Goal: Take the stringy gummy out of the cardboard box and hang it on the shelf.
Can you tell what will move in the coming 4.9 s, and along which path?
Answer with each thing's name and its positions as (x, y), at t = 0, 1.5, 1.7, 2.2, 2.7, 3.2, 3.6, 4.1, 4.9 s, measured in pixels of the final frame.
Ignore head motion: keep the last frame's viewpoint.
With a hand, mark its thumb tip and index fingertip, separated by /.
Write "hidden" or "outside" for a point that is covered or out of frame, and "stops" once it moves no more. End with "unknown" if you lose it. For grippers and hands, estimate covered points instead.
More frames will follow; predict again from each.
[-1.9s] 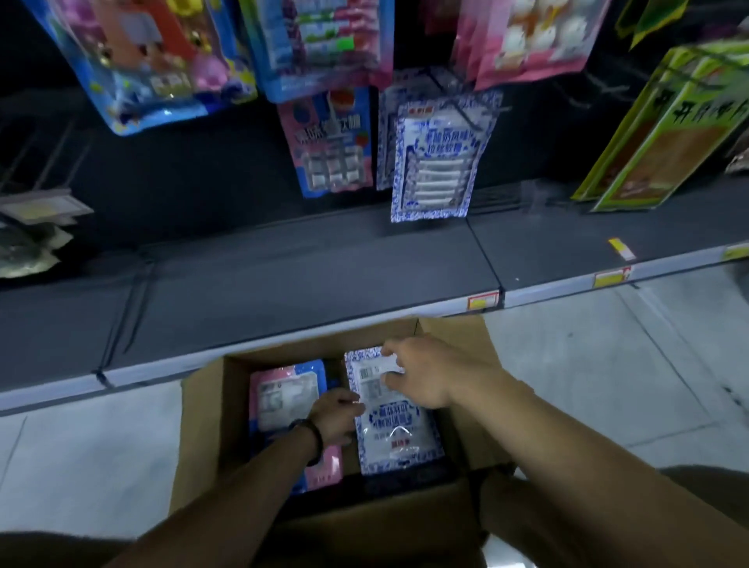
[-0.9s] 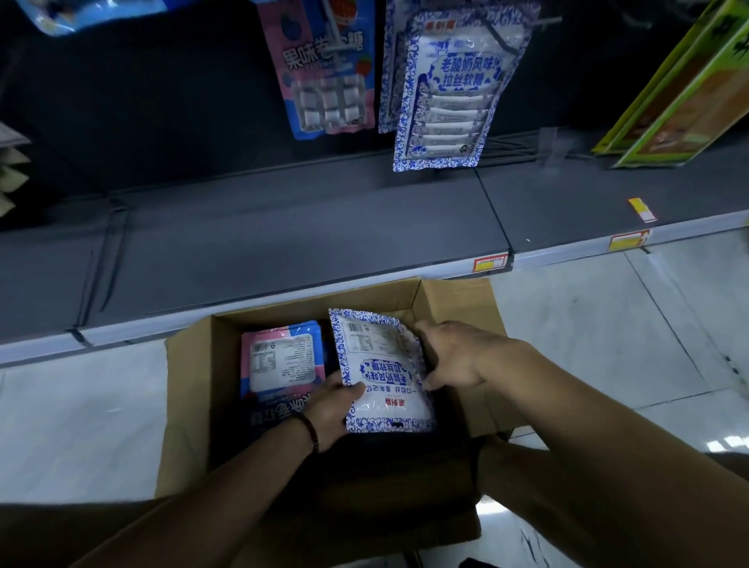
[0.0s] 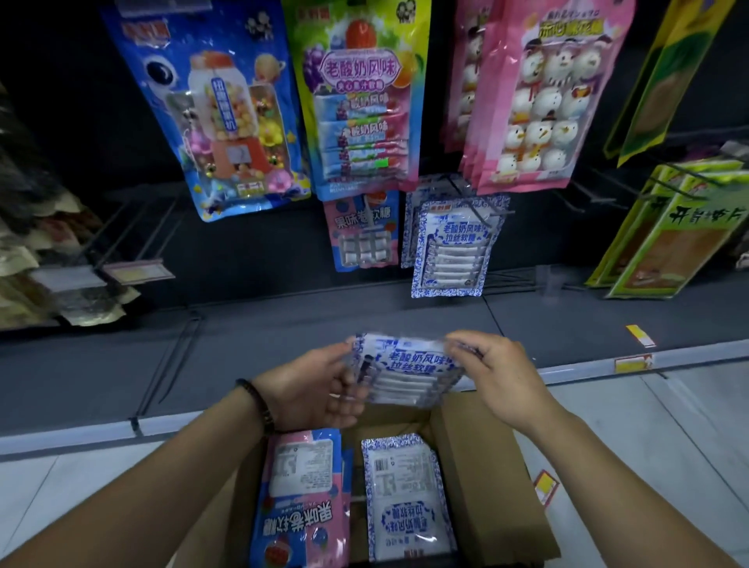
blue-and-white stringy gummy pack: (404, 369) (477, 282) (473, 277) (461, 256) stops
blue-and-white stringy gummy pack: (406, 498) (406, 498) (406, 498) (406, 498) (406, 498) (406, 498) (402, 487) (405, 480) (372, 380)
left hand: (351, 341)/(348, 380) (470, 223)/(454, 224) (466, 216)/(452, 220) (460, 199)/(444, 210) (400, 302)/(399, 308) (372, 504)/(371, 502) (388, 552)/(381, 545) (388, 506)/(394, 507) (354, 376)/(363, 392)
right hand: (448, 345)/(436, 354) (504, 217)/(512, 231) (506, 219)/(516, 226) (472, 253)/(472, 259) (439, 327)/(445, 331) (413, 414)/(417, 421) (410, 436)/(412, 442) (413, 437)/(418, 443) (428, 372)/(413, 372)

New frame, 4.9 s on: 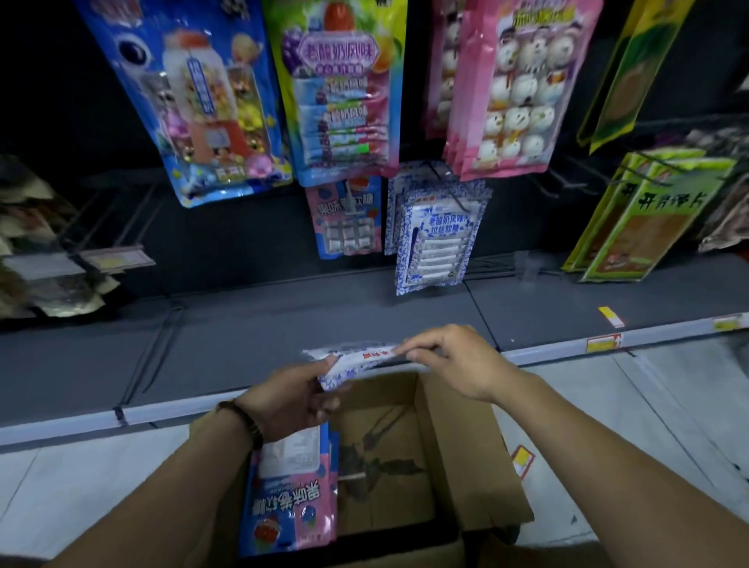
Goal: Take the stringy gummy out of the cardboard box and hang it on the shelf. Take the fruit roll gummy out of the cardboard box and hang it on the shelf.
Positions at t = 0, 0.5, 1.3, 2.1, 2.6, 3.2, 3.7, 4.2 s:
blue-and-white stringy gummy pack: (357, 361) (418, 337) (463, 269) (445, 249) stops
pink-and-blue fruit roll gummy pack: (289, 490) (289, 490) (289, 490) (289, 490) (289, 490) (289, 490) (279, 472) (270, 461)
left hand: (339, 357)/(348, 373) (391, 290)/(395, 290) (447, 210)/(439, 217) (436, 191)/(412, 197) (353, 318)/(355, 317) (226, 455)/(236, 445) (217, 442)/(221, 432) (187, 442)/(218, 415)
right hand: (410, 351)/(396, 352) (442, 281)/(446, 288) (488, 208)/(499, 219) (464, 228)/(490, 199) (418, 296)/(428, 266) (304, 478)/(310, 474) (299, 492)/(317, 492) (277, 422)/(270, 429)

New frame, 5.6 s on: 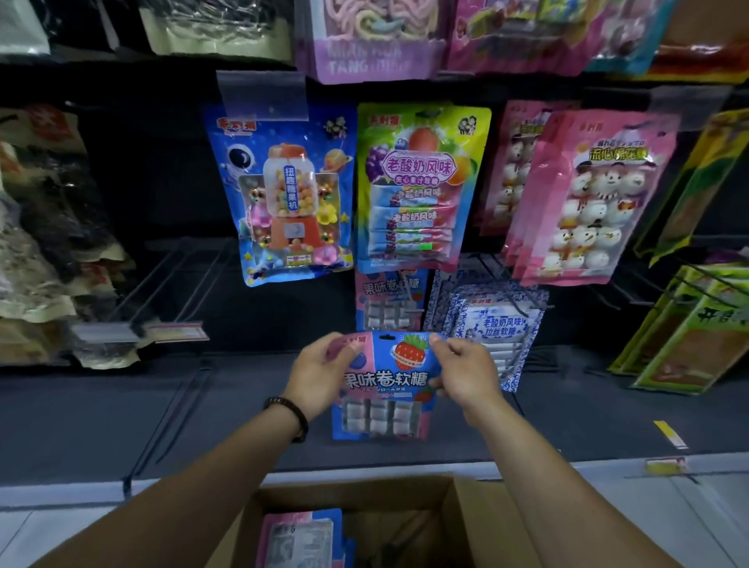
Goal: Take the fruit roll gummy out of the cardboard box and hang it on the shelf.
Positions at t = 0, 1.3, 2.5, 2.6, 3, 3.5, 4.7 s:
pink-and-blue fruit roll gummy pack: (385, 385) (403, 329) (405, 318) stops
pink-and-blue fruit roll gummy pack: (301, 541) (301, 541) outside outside outside (291, 519) (406, 391)
left hand: (354, 345)/(358, 355) (377, 298)/(378, 309) (264, 524)/(260, 525) (263, 520)/(256, 522) (239, 567)/(251, 530) outside/(314, 503) (387, 332)/(383, 342)
right hand: (431, 332)/(436, 367) (398, 361)/(402, 362) outside outside (319, 566)/outside (348, 473)/(343, 476) (424, 318)/(422, 328)

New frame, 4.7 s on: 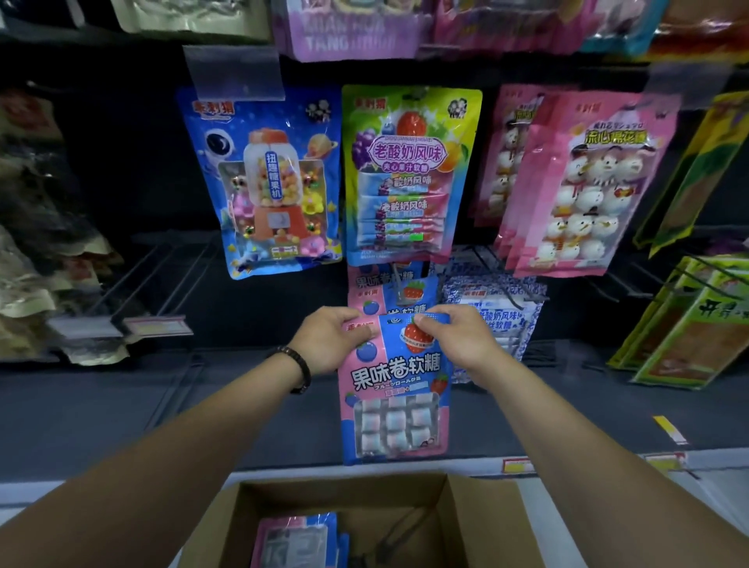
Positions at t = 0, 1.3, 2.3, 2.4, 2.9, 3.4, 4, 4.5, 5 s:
pink-and-blue fruit roll gummy pack: (394, 386) (393, 323) (396, 312) stops
pink-and-blue fruit roll gummy pack: (295, 542) (295, 542) (295, 542) outside outside outside (310, 474) (329, 424) (384, 392)
left hand: (377, 326)/(373, 337) (375, 283)/(368, 287) (256, 525)/(261, 521) (251, 533)/(256, 524) (245, 543)/(237, 537) (241, 537)/(249, 505) (283, 470)/(288, 467) (304, 392)/(303, 406) (373, 334)/(370, 350)
right hand: (415, 312)/(414, 322) (423, 314)/(431, 303) outside outside outside outside (347, 443)/(334, 458) (372, 374)/(382, 371) (418, 330)/(413, 344)

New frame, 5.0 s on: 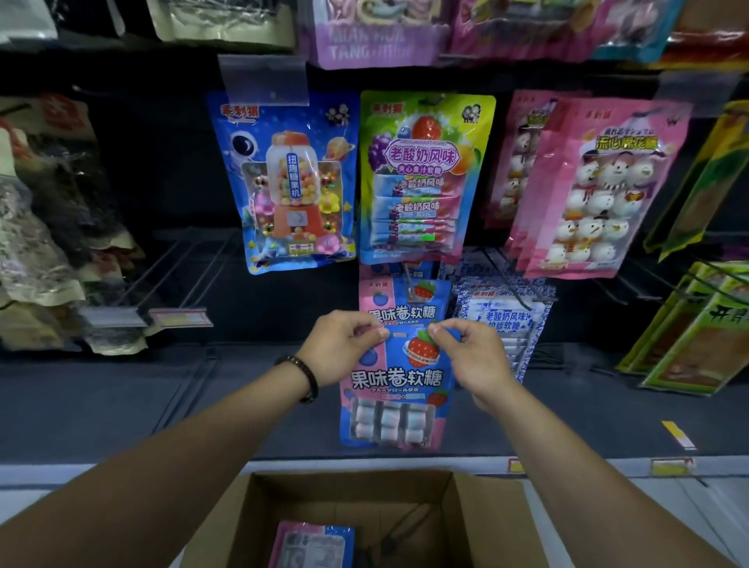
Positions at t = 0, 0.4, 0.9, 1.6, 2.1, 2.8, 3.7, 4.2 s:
pink-and-blue fruit roll gummy pack: (396, 384) (410, 347) (406, 324) (403, 312) stops
pink-and-blue fruit roll gummy pack: (312, 547) (312, 547) (312, 547) (312, 547) (312, 547) outside (295, 511) (329, 461)
left hand: (385, 329)/(382, 344) (400, 300)/(404, 310) (393, 279)/(395, 289) (323, 387)/(313, 388) (249, 529)/(245, 526) (253, 554)/(257, 537) (289, 486)/(285, 487) (329, 415)/(327, 423)
right hand: (429, 327)/(423, 340) (441, 296)/(438, 307) (444, 297)/(460, 281) (366, 392)/(367, 402) outside outside (346, 478)/(345, 505) (389, 426)/(395, 398)

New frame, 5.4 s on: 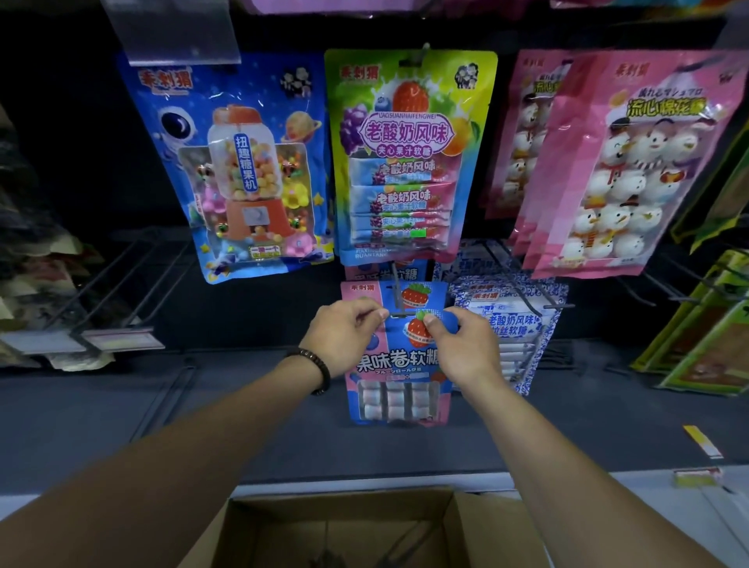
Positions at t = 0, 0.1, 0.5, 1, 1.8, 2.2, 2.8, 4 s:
blue-and-white stringy gummy pack: (515, 334) (515, 334) (515, 334) (515, 334) (515, 334) (515, 334) (497, 315) (488, 312)
pink-and-blue fruit roll gummy pack: (398, 368) (396, 366) (404, 332) (391, 329) (387, 291) (395, 296) (406, 288) (406, 288)
left hand: (382, 306)/(386, 320) (384, 299)/(386, 317) (382, 281)/(385, 290) (367, 403)/(366, 337) (373, 354)/(370, 291) (386, 363)/(394, 308) (377, 351)/(396, 301) (440, 341)/(444, 324)
right hand: (428, 311)/(430, 329) (428, 306)/(434, 318) (409, 352)/(439, 321) (401, 404)/(402, 336) (394, 352)/(396, 293) (423, 405)/(418, 369) (474, 363)/(484, 312) (498, 322)/(502, 268)

